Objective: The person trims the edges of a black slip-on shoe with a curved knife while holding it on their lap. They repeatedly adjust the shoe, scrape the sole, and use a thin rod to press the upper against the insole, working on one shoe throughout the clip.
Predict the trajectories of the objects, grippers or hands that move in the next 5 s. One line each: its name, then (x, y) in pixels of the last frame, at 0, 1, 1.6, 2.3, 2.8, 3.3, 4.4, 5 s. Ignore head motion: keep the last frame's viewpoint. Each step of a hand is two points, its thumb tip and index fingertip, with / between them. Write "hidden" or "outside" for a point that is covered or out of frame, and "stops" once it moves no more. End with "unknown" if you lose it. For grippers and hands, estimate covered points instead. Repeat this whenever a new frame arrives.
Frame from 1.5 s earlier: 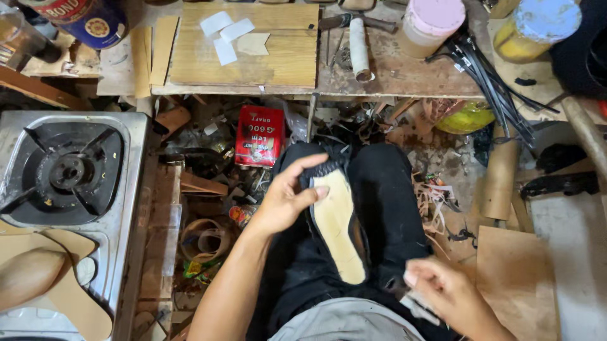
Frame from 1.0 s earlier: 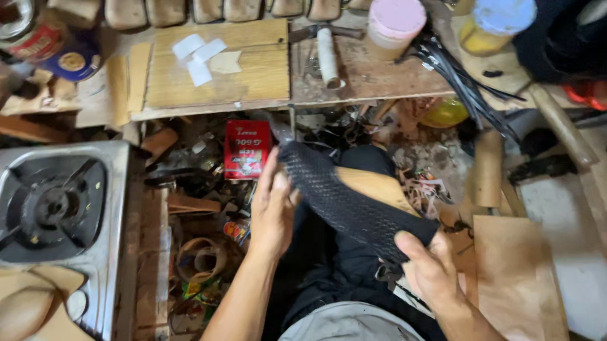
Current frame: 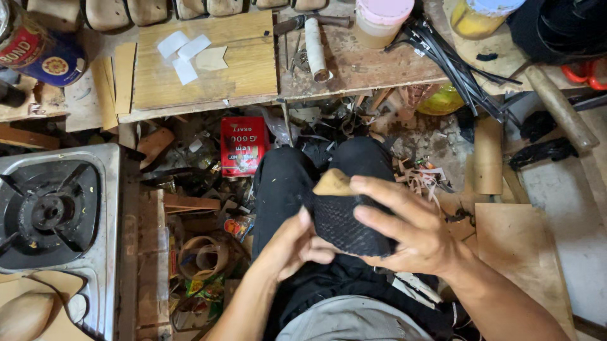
black knit slip-on shoe on wooden last: (349, 218) (337, 236) (342, 259) (353, 257) (343, 268) (331, 277) (328, 277) (325, 279)
left hand: (307, 210)/(331, 216) (341, 253)/(342, 199) (346, 288)/(337, 230) (296, 237)/(324, 235) (312, 254)/(325, 240) (304, 278)/(315, 247) (294, 257)/(289, 257) (286, 255)/(282, 257)
right hand: (352, 248)/(356, 206) (351, 247)/(347, 210) (348, 288)/(345, 249) (364, 311)/(355, 302) outside (368, 267)/(362, 240) (359, 246)/(359, 246) (354, 241)/(354, 238)

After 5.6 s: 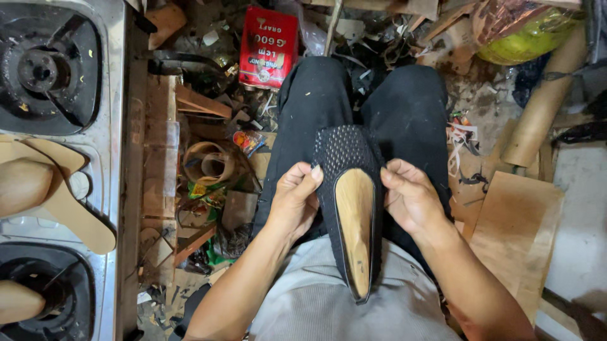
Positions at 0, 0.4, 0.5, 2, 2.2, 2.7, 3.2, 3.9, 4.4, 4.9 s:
black knit slip-on shoe on wooden last: (351, 208) (350, 222) (356, 225) (335, 145) (342, 139) (383, 104) (384, 121) (364, 124) (371, 125) (364, 125)
metal pincers with white-wrapped handles: hidden hidden hidden hidden hidden (408, 219) (440, 180) (421, 126) (443, 124) (414, 135)
left hand: (318, 171)/(315, 174) (319, 184)/(319, 183) (322, 187)/(336, 174) (289, 118)/(344, 113) (291, 113)/(337, 106) (400, 132)/(397, 98) (393, 146)/(391, 121) (392, 143)/(389, 121) (395, 147)/(390, 127) (394, 143)/(390, 119)
right hand: (387, 172)/(386, 170) (389, 186)/(388, 184) (392, 188)/(384, 185) (357, 201)/(352, 200) (364, 195)/(360, 194) (405, 235)/(413, 203) (426, 187)/(420, 174) (421, 133)/(420, 141) (437, 132)/(430, 137) (423, 132)/(415, 140)

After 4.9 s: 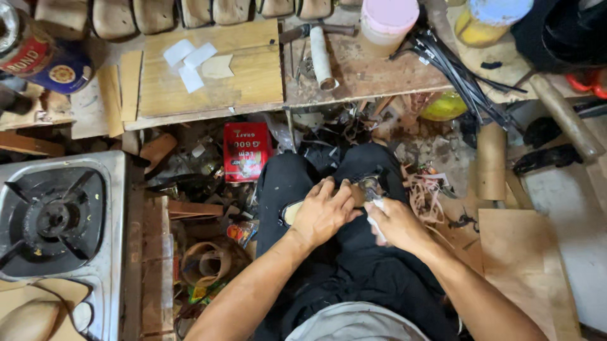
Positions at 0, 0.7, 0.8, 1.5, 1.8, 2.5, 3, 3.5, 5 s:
black knit slip-on shoe on wooden last: (330, 204) (324, 203) (322, 201) (328, 182) (334, 185) (328, 184) (332, 185) (330, 182) (348, 201)
metal pincers with white-wrapped handles: (375, 203) (406, 210) (404, 213) (325, 226) (340, 238) (328, 214) (336, 228) (333, 218) (417, 191)
left hand: (359, 213)/(350, 194) (380, 199)/(370, 178) (380, 190)/(368, 172) (301, 215)/(295, 197) (307, 228)/(306, 215) (297, 209)/(296, 194) (308, 208)/(309, 190) (301, 206)/(304, 187) (301, 222)/(308, 198)
right hand: (380, 199)/(377, 206) (401, 212)/(394, 220) (401, 216)/(393, 223) (329, 235)/(322, 230) (339, 242)/(337, 236) (329, 223)/(331, 216) (332, 232)/(327, 230) (328, 224)/(328, 215) (417, 168)/(407, 177)

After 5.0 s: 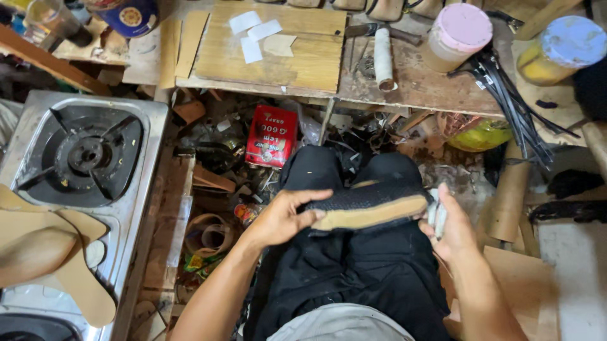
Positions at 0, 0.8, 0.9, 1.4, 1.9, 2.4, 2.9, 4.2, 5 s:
black knit slip-on shoe on wooden last: (368, 207) (370, 208) (365, 209) (358, 215) (375, 221) (421, 204) (358, 225) (378, 233) (374, 240)
metal pincers with white-wrapped handles: (436, 213) (413, 292) (416, 283) (397, 282) (401, 291) (515, 240) (417, 246) (409, 228) (412, 224)
left hand: (322, 214)/(333, 193) (332, 190)/(340, 181) (328, 181)/(335, 181) (314, 178)/(331, 183) (334, 191)/(351, 201) (376, 253)/(376, 226) (369, 211)/(359, 174) (392, 206)/(391, 181) (395, 211)/(395, 184)
right hand: (442, 190)/(428, 197) (390, 263)/(420, 257) (395, 267)/(420, 252) (386, 272)/(394, 261) (411, 258)/(404, 248) (488, 224)/(507, 203) (410, 259)/(402, 245) (409, 241)/(408, 213) (418, 238)/(416, 207)

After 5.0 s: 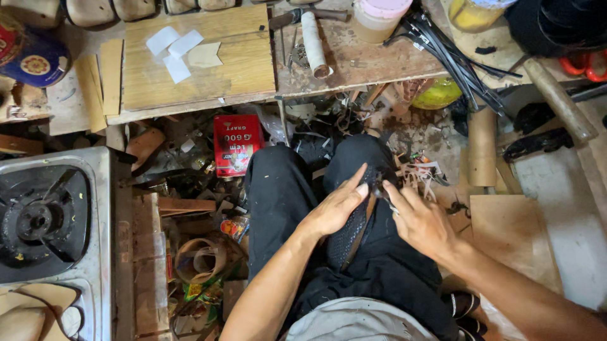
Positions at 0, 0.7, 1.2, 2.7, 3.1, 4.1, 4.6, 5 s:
black knit slip-on shoe on wooden last: (355, 225) (358, 228) (359, 229) (359, 230) (366, 235) (358, 233) (359, 236) (368, 238)
metal pincers with white-wrapped handles: (387, 201) (391, 202) (393, 201) (389, 223) (399, 221) (388, 226) (389, 231) (400, 234)
left hand: (367, 192)/(363, 164) (374, 196)/(363, 166) (373, 191)/(365, 166) (366, 200)/(366, 175) (372, 205)/(372, 179) (365, 208)/(370, 180) (364, 213)/(365, 182) (372, 219)/(369, 185)
right hand: (396, 213)/(386, 183) (407, 220)/(395, 184) (400, 217)/(396, 185) (388, 233)/(388, 203) (403, 239)/(392, 208) (390, 239)/(390, 212) (390, 241)/(385, 213) (402, 246)/(394, 231)

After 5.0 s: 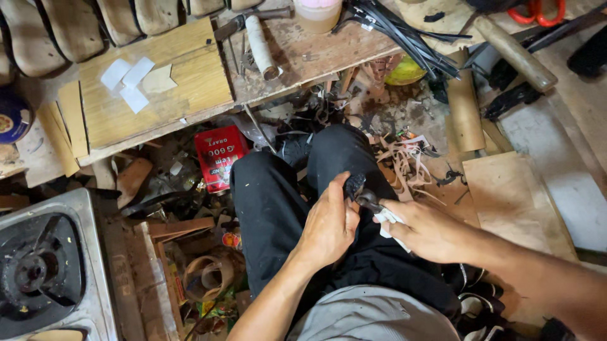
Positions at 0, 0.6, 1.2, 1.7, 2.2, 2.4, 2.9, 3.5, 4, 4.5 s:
black knit slip-on shoe on wooden last: (351, 225) (340, 227) (335, 225) (332, 220) (328, 221) (328, 222) (344, 227) (340, 232) (315, 214) (288, 196)
metal pincers with white-wrapped handles: (383, 215) (374, 215) (355, 207) (427, 233) (349, 212) (346, 208) (391, 210) (380, 210) (349, 200) (308, 189)
left hand: (352, 206)/(343, 173) (344, 202)/(343, 175) (323, 187)/(331, 177) (314, 173)/(332, 173) (309, 175)/(326, 172) (308, 175)/(325, 171) (328, 199)/(344, 184) (330, 207)/(344, 188) (293, 200)/(306, 170) (262, 194)/(267, 168)
right hand: (386, 226)/(377, 213) (377, 225)/(369, 201) (359, 218)/(366, 214) (369, 216)/(368, 206) (357, 221)/(366, 217) (358, 220)/(361, 217) (400, 222)/(390, 225) (387, 223)/(374, 200) (359, 209)/(342, 181) (326, 196)/(299, 173)

